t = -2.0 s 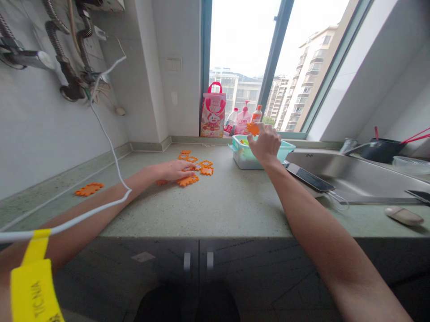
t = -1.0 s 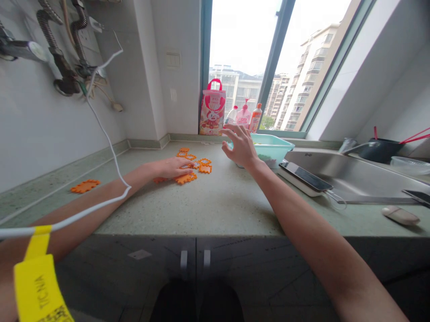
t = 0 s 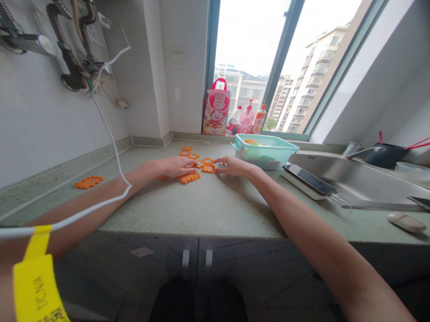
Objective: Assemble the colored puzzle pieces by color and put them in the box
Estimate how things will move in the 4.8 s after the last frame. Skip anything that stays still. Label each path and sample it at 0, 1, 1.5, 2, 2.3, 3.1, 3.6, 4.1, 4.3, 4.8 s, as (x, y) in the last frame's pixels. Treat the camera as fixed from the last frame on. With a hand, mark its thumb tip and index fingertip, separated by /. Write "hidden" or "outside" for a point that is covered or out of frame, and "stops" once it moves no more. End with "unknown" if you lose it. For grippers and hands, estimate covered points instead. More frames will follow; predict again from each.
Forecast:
right hand: (214, 171)/(212, 165) (215, 174)/(213, 168) (215, 174)/(213, 168) (215, 174)/(214, 171) (215, 174)/(212, 171) (214, 175)/(210, 173) (214, 176)/(213, 175) (216, 174)/(213, 173) stops

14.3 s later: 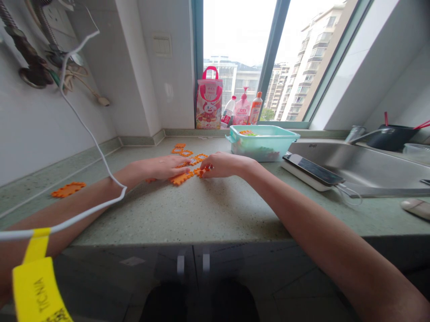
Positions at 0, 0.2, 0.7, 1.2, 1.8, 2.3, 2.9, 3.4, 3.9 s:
orange puzzle piece with white window: (201, 157) (201, 157) (201, 157) (201, 157) (201, 157) (201, 159) (213, 163) (213, 162) (202, 163)
left hand: (190, 170)/(193, 164) (190, 169)/(193, 163) (190, 169)/(193, 163) (190, 169)/(193, 163) (191, 169)/(194, 163) (191, 170)/(195, 165) (194, 174)/(200, 169) (184, 158)/(186, 153) (117, 174)/(118, 166)
right hand: (204, 176)/(201, 173) (204, 176)/(202, 174) (204, 176)/(202, 174) (204, 177)/(201, 174) (204, 177)/(201, 174) (206, 169)/(202, 168) (215, 166)/(209, 165) (211, 165)/(210, 160) (201, 165)/(199, 162)

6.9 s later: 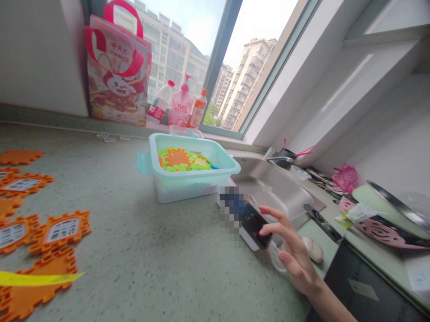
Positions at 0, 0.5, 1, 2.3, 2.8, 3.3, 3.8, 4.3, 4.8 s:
orange puzzle piece with white window: hidden hidden (62, 239) (62, 239) (62, 239) (75, 238) (80, 239) (86, 240) (82, 242)
right hand: (279, 252)/(262, 238) (279, 249)/(260, 234) (278, 231)/(260, 205) (63, 275)/(14, 263) (70, 259)/(52, 243) (68, 242)/(63, 222) (70, 244)/(65, 240) (91, 245)/(77, 238) (82, 250)/(71, 239)

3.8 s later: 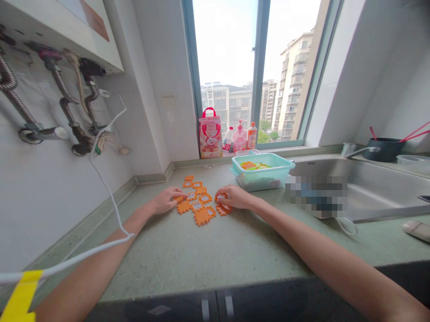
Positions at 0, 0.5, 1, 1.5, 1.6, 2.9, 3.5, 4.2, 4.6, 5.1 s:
small orange puzzle piece: (223, 210) (223, 210) (223, 210) (223, 210) (223, 210) (222, 208) (227, 201) (221, 192) (216, 203) (219, 202)
orange puzzle piece with white window: (221, 199) (223, 200) (222, 200) (223, 199) (223, 196) (224, 203) (228, 197) (221, 190) (217, 202) (220, 201)
solid orange puzzle piece: hidden (172, 196) (181, 191) (182, 196) (183, 199) (193, 199) (194, 203) (200, 206) (198, 205) (202, 222)
solid orange puzzle piece: (183, 207) (183, 207) (183, 207) (183, 207) (183, 207) (193, 202) (194, 204) (200, 208) (198, 207) (202, 223)
orange puzzle piece with white window: (205, 199) (205, 199) (205, 199) (205, 199) (205, 199) (205, 199) (205, 199) (205, 199) (215, 207) (218, 205)
left hand: (178, 201)/(188, 197) (172, 201)/(178, 190) (185, 196)/(186, 192) (181, 202)/(183, 194) (182, 206)/(185, 195) (193, 208)/(193, 198) (193, 211)/(195, 201) (199, 216)/(201, 203) (197, 215)/(200, 202) (201, 241)/(211, 217)
right hand: (219, 200)/(216, 200) (225, 202)/(219, 200) (223, 203)/(218, 200) (224, 202)/(218, 196) (223, 201)/(218, 195) (226, 212)/(218, 204) (226, 204)/(224, 198) (221, 197)/(218, 189) (218, 212)/(213, 203) (220, 211)/(215, 202)

